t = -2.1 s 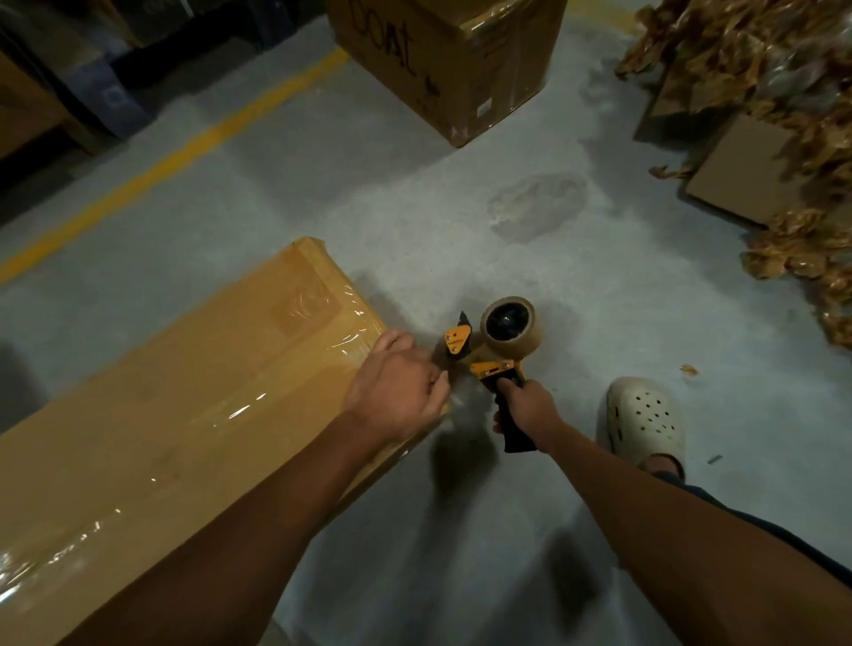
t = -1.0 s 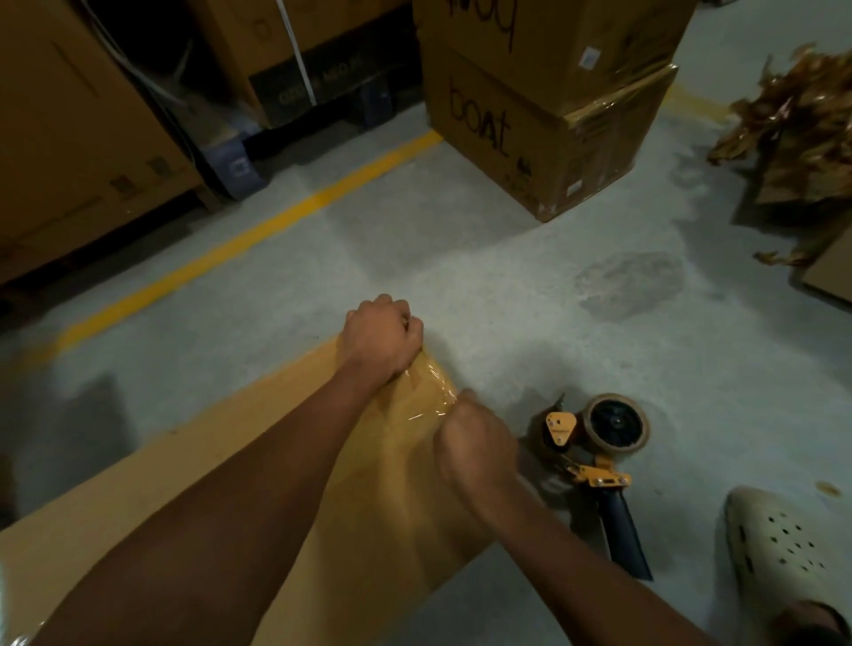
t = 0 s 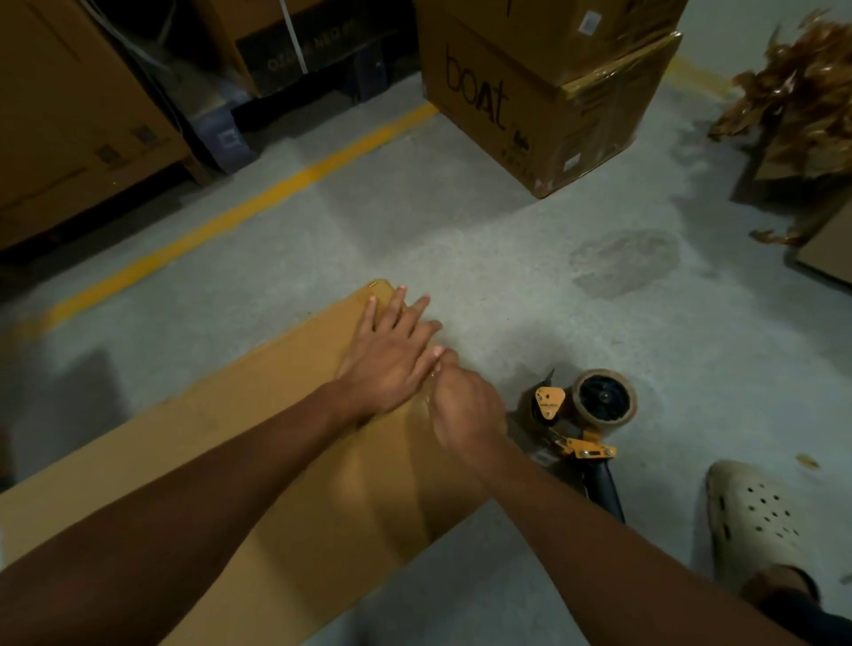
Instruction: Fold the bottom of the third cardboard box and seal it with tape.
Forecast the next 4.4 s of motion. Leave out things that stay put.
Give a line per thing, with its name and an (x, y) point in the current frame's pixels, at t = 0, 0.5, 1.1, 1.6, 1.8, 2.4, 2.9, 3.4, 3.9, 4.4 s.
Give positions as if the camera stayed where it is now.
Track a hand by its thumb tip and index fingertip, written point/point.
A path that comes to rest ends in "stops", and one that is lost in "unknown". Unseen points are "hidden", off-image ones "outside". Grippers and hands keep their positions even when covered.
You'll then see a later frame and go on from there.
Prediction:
taped brown cardboard box: (253, 480) (214, 505) (232, 500) (295, 346) (287, 350) (323, 325) (328, 287) outside hidden hidden
left hand: (436, 344)/(438, 323) (414, 362)/(381, 311) (324, 500)/(296, 449) (317, 353)/(320, 319) (329, 391)/(308, 360) (271, 356)/(272, 343) (264, 331)/(257, 316) outside unknown
right hand: (437, 382)/(441, 354) (458, 395)/(462, 404) (406, 406)/(429, 359) (433, 413)/(471, 358) (421, 413)/(439, 391) (417, 321)/(470, 274) (446, 276)/(469, 268) outside unknown

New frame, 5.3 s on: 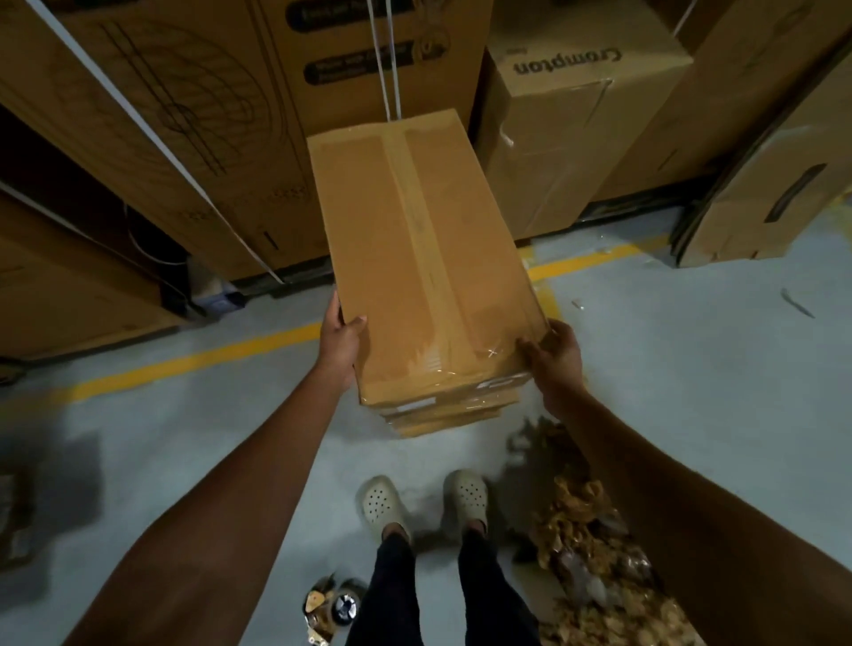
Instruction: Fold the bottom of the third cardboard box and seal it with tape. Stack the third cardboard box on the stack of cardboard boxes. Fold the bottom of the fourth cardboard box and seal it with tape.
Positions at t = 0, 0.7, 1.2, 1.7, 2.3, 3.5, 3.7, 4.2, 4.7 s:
taped brown cardboard box: (426, 266) (429, 268) (342, 424) stops
left hand: (364, 317)/(350, 290) (371, 324)/(346, 299) (339, 348)/(294, 332) outside unknown
right hand: (520, 339)/(542, 324) (523, 360)/(545, 343) (469, 346)/(493, 322) outside unknown

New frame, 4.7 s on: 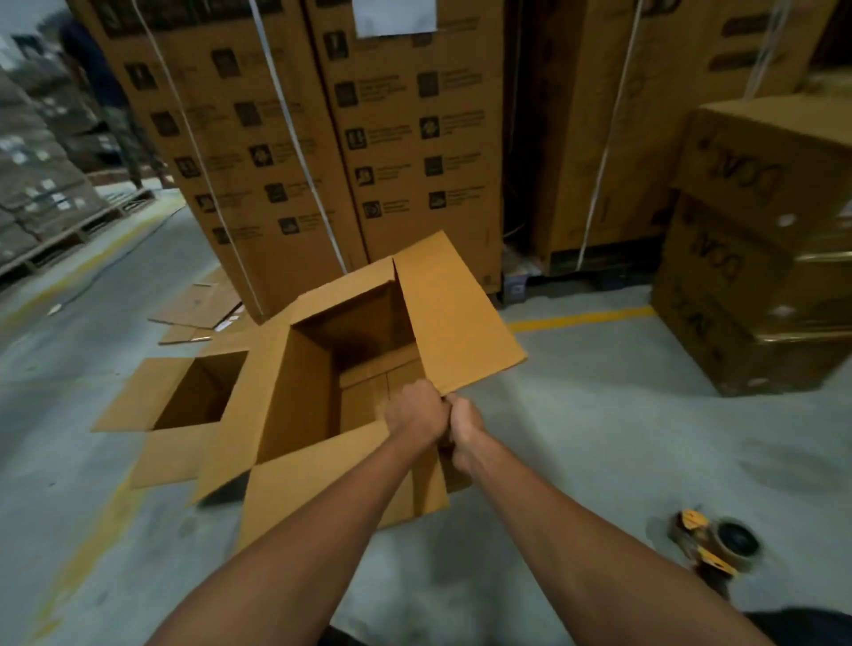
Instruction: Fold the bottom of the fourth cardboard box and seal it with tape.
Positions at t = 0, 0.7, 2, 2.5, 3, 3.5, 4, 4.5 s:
brown cardboard box with flaps: (353, 386) (520, 415) (528, 406) (527, 410) (529, 409) (534, 410) (535, 402) (506, 401)
left hand: (442, 397)/(440, 413) (585, 477)/(583, 491) (520, 434)/(515, 437) (521, 465)/(513, 446) (571, 466)/(572, 458) (588, 464)/(592, 460) (596, 433)/(605, 441) (526, 455)/(530, 454)
right hand: (446, 399)/(424, 407) (589, 472)/(577, 472) (603, 438)/(596, 460) (550, 477)/(548, 463) (590, 470)/(590, 467) (615, 460)/(659, 480) (633, 448)/(631, 444) (534, 460)/(536, 456)

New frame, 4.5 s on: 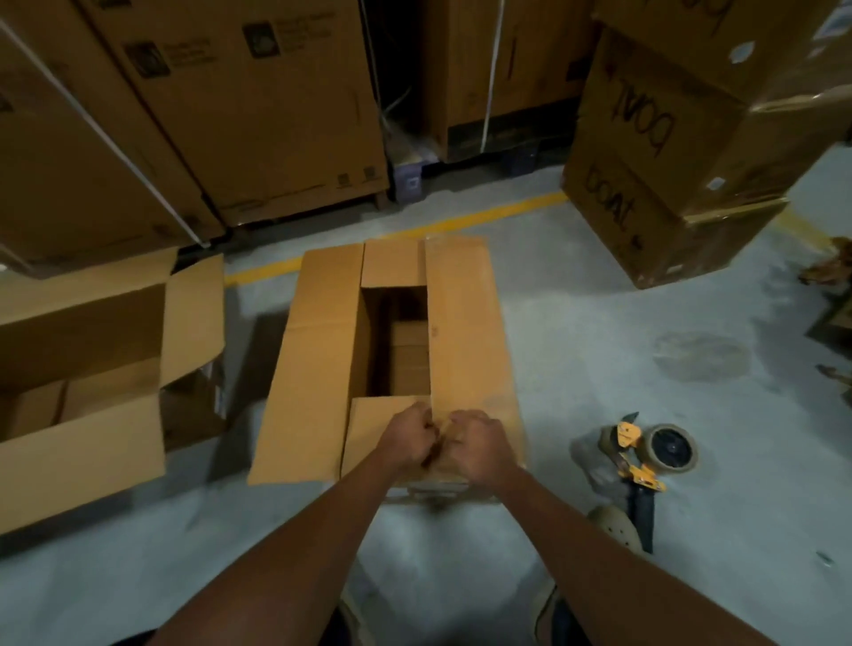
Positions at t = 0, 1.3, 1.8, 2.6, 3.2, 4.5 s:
brown cardboard box with flaps: (399, 360) (417, 366) (430, 364) (468, 371) stops
left hand: (434, 430)/(440, 426) (366, 380)/(369, 392) (434, 464)/(418, 413) (488, 499)/(454, 445) (485, 467)/(492, 430) (454, 380)/(457, 358)
right hand: (444, 443)/(447, 428) (392, 454)/(411, 441) (440, 471)/(445, 428) (479, 477)/(471, 446) (507, 491)/(496, 449) (448, 423)/(475, 380)

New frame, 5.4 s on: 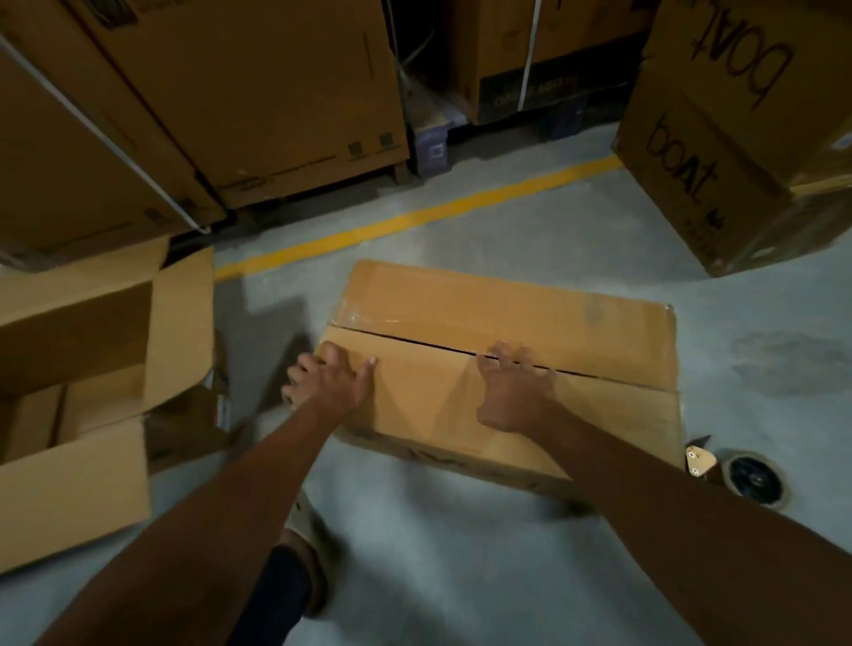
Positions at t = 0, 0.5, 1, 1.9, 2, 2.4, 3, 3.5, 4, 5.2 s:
orange and black tape dispenser: (735, 474) (735, 474) (735, 474) (774, 493) (777, 486) outside (622, 451) (471, 407) (415, 381) (416, 392)
brown cardboard box with flaps: (506, 373) (576, 419) (587, 416) (609, 407) (601, 403) (576, 429) (562, 513) (552, 505) (509, 488) (520, 475)
left hand: (372, 358)/(327, 355) (452, 497)/(388, 444) (572, 437)/(550, 388) (814, 453)/(774, 371) (800, 448)/(770, 361) (754, 524)/(775, 431) (518, 509)/(500, 473) (376, 405)/(405, 443) (352, 410)/(356, 407) (367, 417)/(377, 413)
right hand: (478, 406)/(479, 349) (508, 501)/(504, 422) (587, 470)/(593, 445) (713, 495)/(716, 498) (723, 477)/(719, 486) outside (618, 518)/(635, 547) (494, 466)/(499, 469) (453, 428)/(452, 411) (449, 431)/(453, 404)

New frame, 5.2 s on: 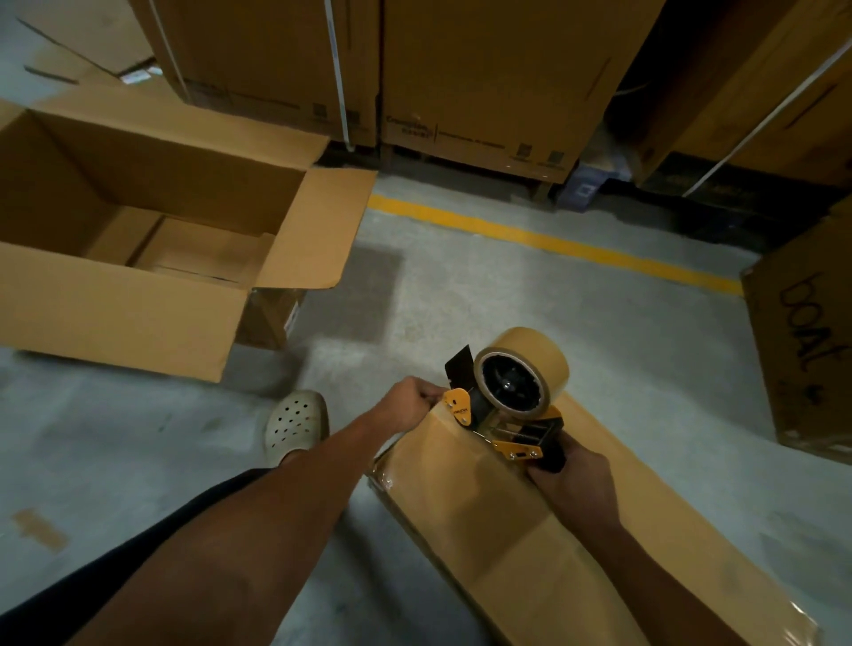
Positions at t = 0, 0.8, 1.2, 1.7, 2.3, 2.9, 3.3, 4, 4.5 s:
orange and black tape dispenser: (510, 406) (491, 416) (519, 442) (535, 452) (577, 503) (574, 504) (571, 500) (539, 411) (577, 472)
brown cardboard box with flaps: (566, 533) (587, 549) (592, 550) (594, 554) (607, 574) (593, 583) (595, 576) (557, 500) (560, 504)
left hand: (443, 401)/(450, 402) (444, 420)/(448, 418) (451, 421)/(456, 387) (478, 459)/(475, 428) (491, 492)/(503, 439) (521, 575)/(509, 482) (452, 585)/(506, 486) (432, 469)/(483, 393) (494, 447)/(501, 397)
right hand: (526, 459)/(536, 436) (521, 479)/(522, 469) (542, 506)/(544, 506) (556, 520)/(556, 518) (610, 577)/(627, 579) (609, 575)/(617, 580) (613, 568)/(629, 577) (556, 475)/(562, 475) (591, 538)/(615, 555)

